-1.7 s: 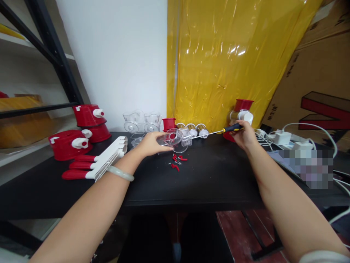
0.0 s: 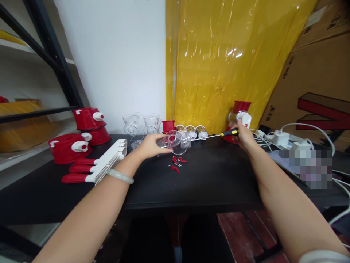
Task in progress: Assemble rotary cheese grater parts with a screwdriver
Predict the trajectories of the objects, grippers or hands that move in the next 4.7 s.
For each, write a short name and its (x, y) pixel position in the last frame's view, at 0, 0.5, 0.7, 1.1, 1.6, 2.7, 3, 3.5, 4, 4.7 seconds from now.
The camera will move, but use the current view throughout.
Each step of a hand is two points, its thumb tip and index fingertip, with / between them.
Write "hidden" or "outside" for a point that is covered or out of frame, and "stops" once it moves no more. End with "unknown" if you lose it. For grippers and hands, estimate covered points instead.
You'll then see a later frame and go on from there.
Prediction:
clear plastic grater housing: (175, 140) (175, 139) (175, 139) (175, 140) (175, 139) (175, 139) (175, 139) (178, 130) (183, 137) (179, 131)
left hand: (172, 151)/(169, 138) (172, 151)/(170, 138) (172, 151)/(169, 138) (172, 151)/(169, 138) (172, 151)/(169, 138) (172, 150)/(169, 138) (172, 151)/(169, 138) (172, 138)/(168, 125) (182, 134)/(190, 129) (177, 130)/(181, 120)

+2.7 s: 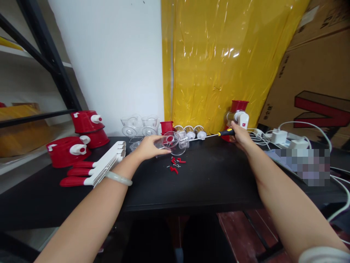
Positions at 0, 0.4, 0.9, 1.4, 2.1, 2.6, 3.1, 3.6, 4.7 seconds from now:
clear plastic grater housing: (173, 140) (173, 140) (176, 131) (182, 137) (177, 132) (167, 121) (159, 125) (163, 130) hidden
black and yellow screwdriver: (218, 134) (219, 133) (227, 134) (224, 139) (223, 141) (220, 145) (215, 152) (207, 143) (207, 143)
left hand: (171, 152)/(167, 139) (171, 152)/(168, 139) (170, 139)/(166, 126) (180, 135)/(188, 130) (174, 131)/(179, 121) (155, 119)/(162, 128) (164, 137)/(161, 131) (173, 148)/(151, 127) unknown
right hand: (231, 120)/(232, 128) (230, 124)/(233, 126) (235, 126)/(238, 128) (226, 127)/(231, 129) (228, 129)/(228, 132) (224, 133)/(223, 136) (219, 142)/(222, 145) (194, 132)/(191, 124) (147, 124)/(148, 115)

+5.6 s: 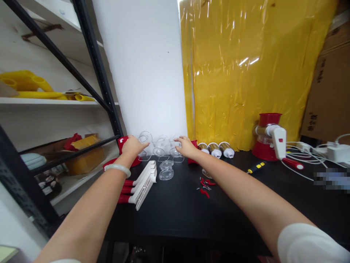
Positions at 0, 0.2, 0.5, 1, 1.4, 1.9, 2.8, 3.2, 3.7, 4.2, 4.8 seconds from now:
clear round plastic lid: (207, 174) (207, 174) (207, 174) (207, 174) (207, 174) (210, 172) (207, 174) (206, 170) (207, 169) stops
left hand: (150, 143)/(133, 139) (152, 145)/(136, 141) (154, 146)/(137, 142) (153, 152)/(137, 143) (152, 152)/(139, 143) (161, 151)/(147, 142) (172, 160)/(171, 157) (173, 164)/(167, 158) (174, 163)/(163, 158) (175, 162)/(160, 161) (175, 167)/(161, 161)
right hand: (175, 147)/(174, 140) (176, 147)/(174, 141) (180, 144)/(178, 139) (206, 144)/(202, 142) (212, 163)/(209, 163) (211, 177)/(206, 171) (215, 175)/(213, 176) (212, 169)/(211, 169) (212, 168)/(211, 168) stops

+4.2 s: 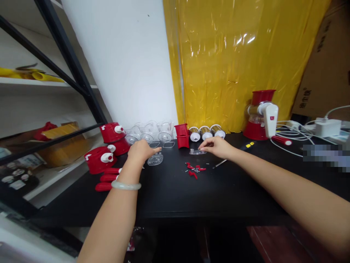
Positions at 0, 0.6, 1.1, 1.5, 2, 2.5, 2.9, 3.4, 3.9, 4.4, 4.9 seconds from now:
left hand: (162, 148)/(147, 148) (162, 153)/(147, 147) (158, 153)/(147, 145) (166, 154)/(162, 146) (165, 155)/(159, 148) (165, 154)/(155, 148) (165, 156)/(155, 151) (165, 156)/(156, 151) (164, 156)/(155, 151) (165, 155)/(156, 150) (188, 153)/(189, 147)

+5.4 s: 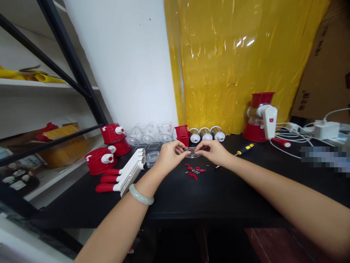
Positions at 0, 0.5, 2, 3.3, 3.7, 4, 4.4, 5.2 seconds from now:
clear round plastic lid: (192, 152) (181, 146) (153, 155) stops
assembled red rotary grater with crank: (258, 117) (258, 117) (258, 117) (257, 115) (259, 114) (264, 103) (254, 98) (213, 132)
red plastic food pusher: (262, 99) (262, 99) (262, 99) (262, 99) (265, 96) (279, 78) (266, 72) (213, 106)
left hand: (190, 153)/(186, 150) (175, 146)/(174, 145) (150, 153)/(149, 151) (206, 155)/(206, 151) (204, 155)/(204, 155) (204, 156)/(205, 155) (203, 156)/(204, 155) (194, 150)/(196, 146)
right hand: (196, 152)/(196, 153) (194, 150)/(193, 146) (197, 147)/(196, 151) (258, 124)/(276, 116) (258, 126)/(269, 121) (261, 117)/(273, 111) (251, 113)/(261, 109) (230, 138)/(231, 130)

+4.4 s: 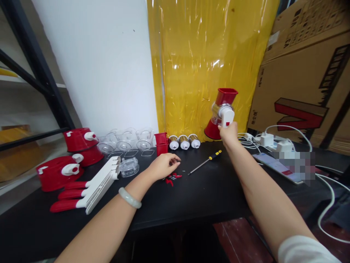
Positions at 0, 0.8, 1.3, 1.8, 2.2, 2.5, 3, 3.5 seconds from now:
assembled red rotary grater with crank: (220, 114) (187, 141) (185, 142) (183, 142) (183, 142) (181, 141) (177, 143) (177, 143)
red plastic food pusher: (226, 96) (185, 119) (178, 122) (178, 122) (178, 122) (176, 122) (176, 105) (152, 111)
left hand: (179, 164)/(181, 163) (172, 158)/(173, 155) (172, 159)/(174, 156) (173, 160)/(175, 157) (175, 163)/(177, 160) (174, 163)/(177, 160) (172, 161)/(174, 158) (162, 153)/(164, 154)
right hand: (218, 126)/(226, 123) (202, 147)/(203, 140) (199, 147)/(198, 140) (184, 122)/(183, 117) (183, 124)/(187, 121) (181, 123)/(185, 121) (179, 102)/(185, 105) (149, 110)/(158, 112)

